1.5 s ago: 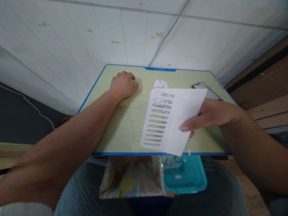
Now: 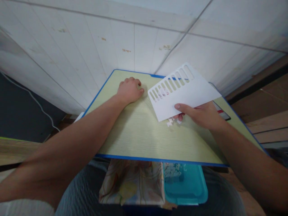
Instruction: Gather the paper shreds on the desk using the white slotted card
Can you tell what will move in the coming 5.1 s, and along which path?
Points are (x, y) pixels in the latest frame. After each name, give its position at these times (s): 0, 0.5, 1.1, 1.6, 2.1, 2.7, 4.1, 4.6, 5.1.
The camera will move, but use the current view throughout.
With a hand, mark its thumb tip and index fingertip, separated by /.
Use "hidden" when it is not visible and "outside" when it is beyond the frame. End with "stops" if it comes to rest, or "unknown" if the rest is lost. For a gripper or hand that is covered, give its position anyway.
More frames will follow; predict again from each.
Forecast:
white slotted card: (184, 94) (170, 104) (169, 110) (164, 117) (192, 85) (178, 91) (178, 95) (168, 109) (166, 112)
right hand: (170, 105)/(180, 116) (161, 119)/(169, 119) (160, 128)/(168, 133) (158, 137)/(166, 140) (177, 100)/(180, 106) (169, 103)/(178, 119) (168, 109)/(180, 126) (163, 122)/(179, 134) (162, 128)/(179, 139)

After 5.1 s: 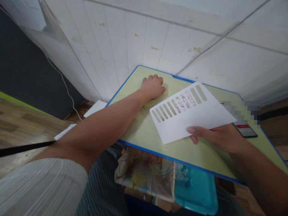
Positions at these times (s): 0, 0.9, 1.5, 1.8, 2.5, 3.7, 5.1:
white slotted card: (189, 113) (207, 106) (221, 101) (211, 100) (197, 119) (211, 98) (200, 104)

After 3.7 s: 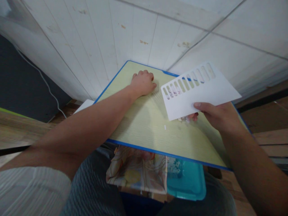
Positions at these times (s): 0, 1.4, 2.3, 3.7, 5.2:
white slotted card: (199, 92) (188, 99) (184, 116) (211, 91) (177, 109)
right hand: (189, 104)/(193, 113) (183, 110)/(189, 121) (189, 130)/(193, 132) (198, 101)/(206, 105) (174, 122)/(180, 128)

